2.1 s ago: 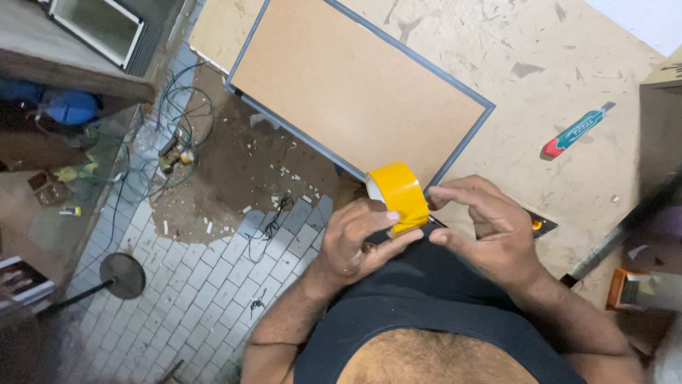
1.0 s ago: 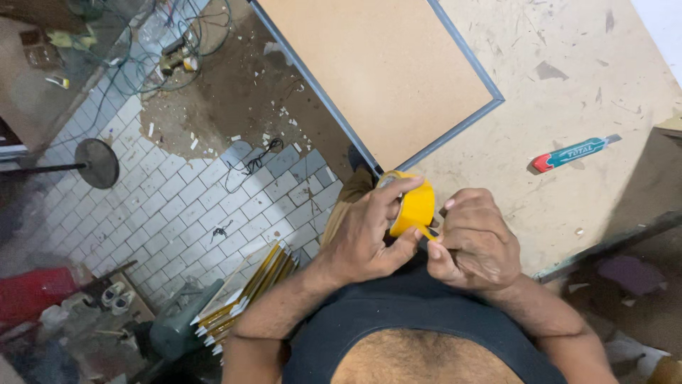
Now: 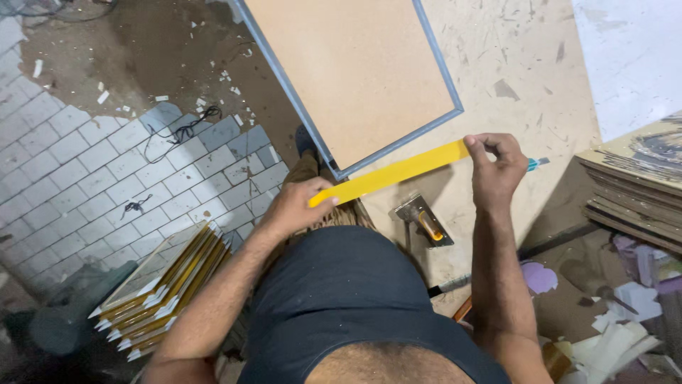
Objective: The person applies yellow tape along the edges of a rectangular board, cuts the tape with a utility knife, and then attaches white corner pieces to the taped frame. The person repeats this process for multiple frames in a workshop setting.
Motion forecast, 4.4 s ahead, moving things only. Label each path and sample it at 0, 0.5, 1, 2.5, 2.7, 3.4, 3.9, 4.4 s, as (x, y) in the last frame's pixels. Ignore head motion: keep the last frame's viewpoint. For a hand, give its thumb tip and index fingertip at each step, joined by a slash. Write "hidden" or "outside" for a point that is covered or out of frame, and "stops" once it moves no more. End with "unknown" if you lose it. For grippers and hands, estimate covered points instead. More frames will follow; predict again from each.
yellow tape roll: (318, 202) (314, 178) (317, 177) (320, 175) (321, 176) (322, 171) (326, 168) (302, 156)
teal and red utility knife: (532, 164) (532, 164) (532, 164) (495, 178) (453, 176) (346, 180) (356, 192) (374, 90)
left hand: (334, 202)/(333, 191) (329, 172)/(325, 170) (333, 164)/(329, 167) (330, 169)/(327, 169) (331, 167)/(325, 170) (325, 161)/(328, 162) (329, 159)/(331, 161) (315, 161)/(307, 140)
right hand: (464, 141)/(468, 142) (447, 110)/(450, 109) (446, 109)/(450, 108) (490, 166)/(517, 169) (459, 165)/(454, 154) (336, 179)/(351, 179) (345, 193)/(359, 196) (369, 103)/(370, 72)

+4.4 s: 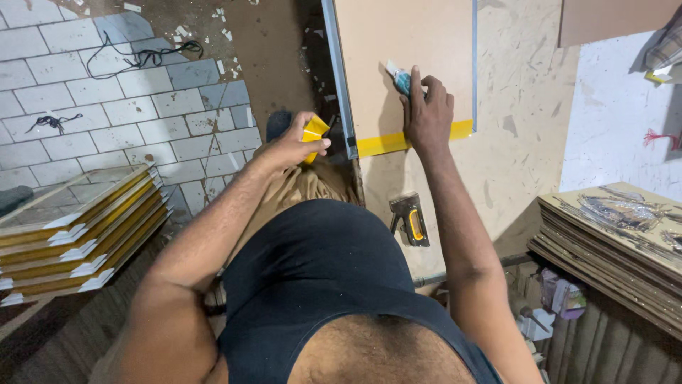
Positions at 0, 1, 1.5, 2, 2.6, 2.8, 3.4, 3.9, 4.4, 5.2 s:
yellow tape roll: (313, 137) (343, 109) (340, 130) (404, 167) (358, 100) (345, 82) outside outside outside outside
teal and red utility knife: (405, 84) (425, 101) stops
left hand: (328, 144)/(320, 119) (347, 142)/(363, 127) (346, 163)/(363, 146) (406, 180)/(415, 155) (356, 129)/(392, 122) (340, 108)/(380, 82) outside outside outside outside
right hand: (400, 96)/(414, 66) (443, 123)/(443, 109) (439, 142)/(439, 123) (430, 163)/(446, 154) (367, 116)/(379, 107) (360, 96)/(365, 93) (381, 166)/(380, 167) (377, 165)/(378, 167) (382, 156)/(383, 158) (380, 161)/(383, 161)

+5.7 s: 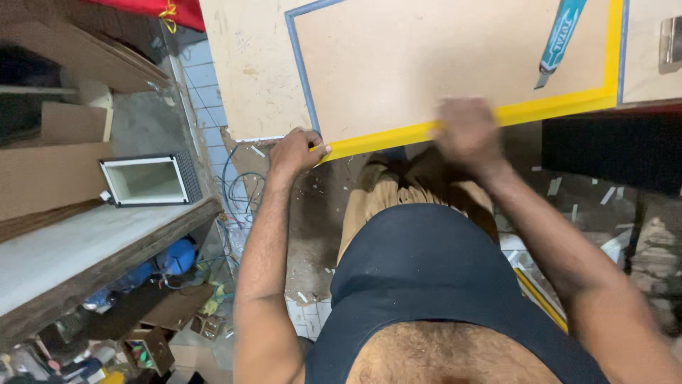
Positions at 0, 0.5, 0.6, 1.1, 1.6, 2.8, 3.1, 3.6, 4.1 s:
yellow tape roll: (315, 154) (308, 154) (305, 154) (322, 160) (335, 164) (306, 158) (305, 126) (313, 122) (325, 119)
teal and red utility knife: (563, 32) (563, 32) (563, 32) (556, 43) (370, 171) (376, 65) (385, 82) stops
left hand: (327, 151)/(318, 151) (324, 145)/(315, 150) (325, 145)/(315, 149) (339, 155)/(330, 157) (339, 155)/(336, 153) (319, 160)/(309, 144) (348, 142)/(322, 123) (346, 149)/(329, 122) (341, 143)/(341, 123)
right hand: (437, 124)/(444, 111) (451, 150)/(470, 106) (526, 124)/(571, 75) (546, 52)/(544, 36) (349, 168)/(363, 162) (375, 82)/(372, 53) (367, 150)/(350, 141) (430, 126)/(413, 118) (651, 73)/(631, 61)

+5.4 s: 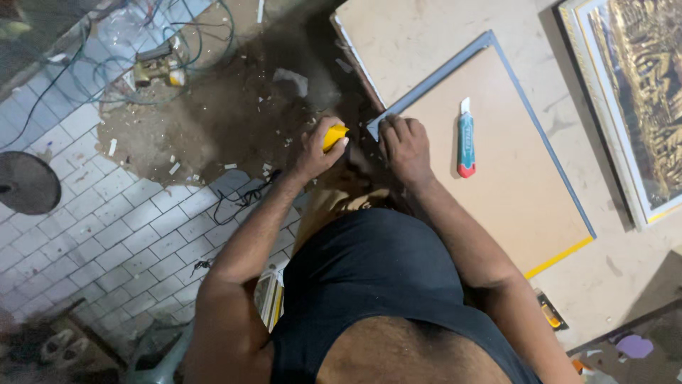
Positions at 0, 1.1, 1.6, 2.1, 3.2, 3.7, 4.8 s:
yellow tape roll: (331, 137) (387, 144) (362, 156) (365, 152) (371, 147) (374, 148) (361, 137)
teal and red utility knife: (466, 140) (466, 140) (466, 140) (466, 140) (465, 146) (406, 173) hidden
left hand: (346, 139)/(340, 123) (407, 146)/(398, 111) (376, 158)/(368, 153) (381, 150)/(375, 154) (386, 145)/(378, 151) (390, 143)/(385, 141) (385, 149)/(374, 136)
right hand: (381, 137)/(382, 122) (453, 113)/(455, 116) (495, 63)/(500, 71) (500, 63)/(503, 71) (442, 144)/(493, 123) (401, 175)/(408, 165) (399, 149)/(387, 133)

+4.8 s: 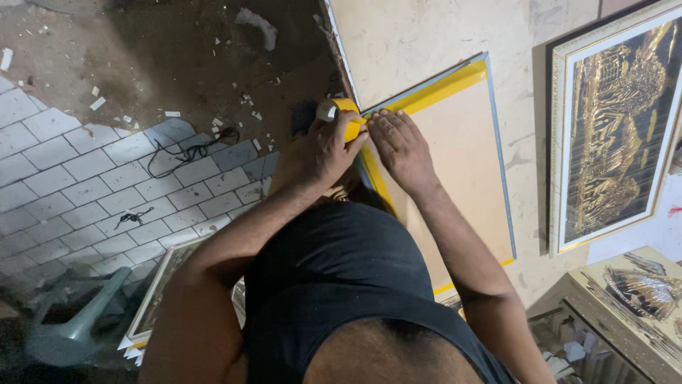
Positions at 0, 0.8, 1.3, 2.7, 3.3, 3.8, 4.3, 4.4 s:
yellow tape roll: (340, 118) (322, 121) (331, 99) (538, 155) (521, 139) (514, 137) (571, 131) (596, 69)
left hand: (365, 136)/(355, 121) (352, 139)/(338, 121) (349, 119)/(336, 80) (523, 170)/(529, 149) (511, 140)/(512, 132) (504, 136)/(507, 128) (555, 150)/(554, 130) (569, 99)/(568, 78)
right hand: (381, 142)/(371, 123) (393, 121)/(405, 104) (346, 158)/(358, 113) (522, 250)/(518, 252) (522, 237)/(517, 241) (479, 181)/(516, 186) (496, 204)/(523, 224) (496, 211)/(522, 232)

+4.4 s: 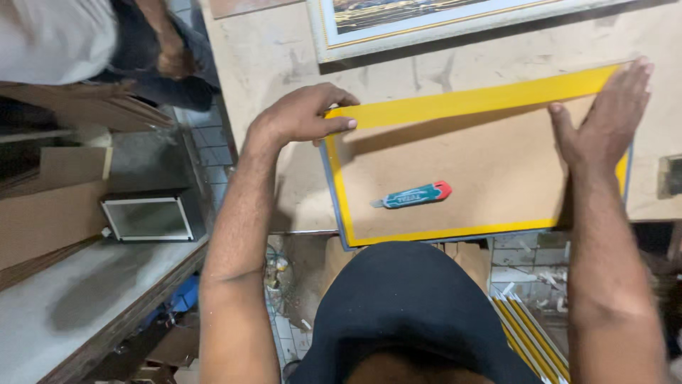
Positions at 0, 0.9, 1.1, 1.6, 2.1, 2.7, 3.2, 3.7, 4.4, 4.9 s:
yellow tape roll: (332, 113) (316, 132) (320, 130) (328, 129) (325, 127) (326, 126) (279, 120) (297, 117) stops
teal and red utility knife: (412, 196) (412, 196) (412, 196) (412, 196) (395, 180) (346, 161) (397, 180) (408, 181) stops
left hand: (354, 128)/(352, 108) (319, 143)/(317, 132) (321, 144)/(319, 131) (333, 141)/(321, 130) (329, 139)/(322, 126) (328, 136)/(324, 125) (299, 119)/(298, 107) (381, 135)/(380, 120) (382, 131)/(374, 123) (370, 134)/(361, 116)
right hand: (554, 110)/(625, 71) (564, 112)/(612, 77) (562, 109)/(634, 66) (309, 193)/(340, 137) (377, 188)/(383, 176) (329, 166)/(345, 162) (373, 186)/(394, 184) (408, 143)/(400, 117) (653, 74)/(664, 66) (376, 130)/(373, 125)

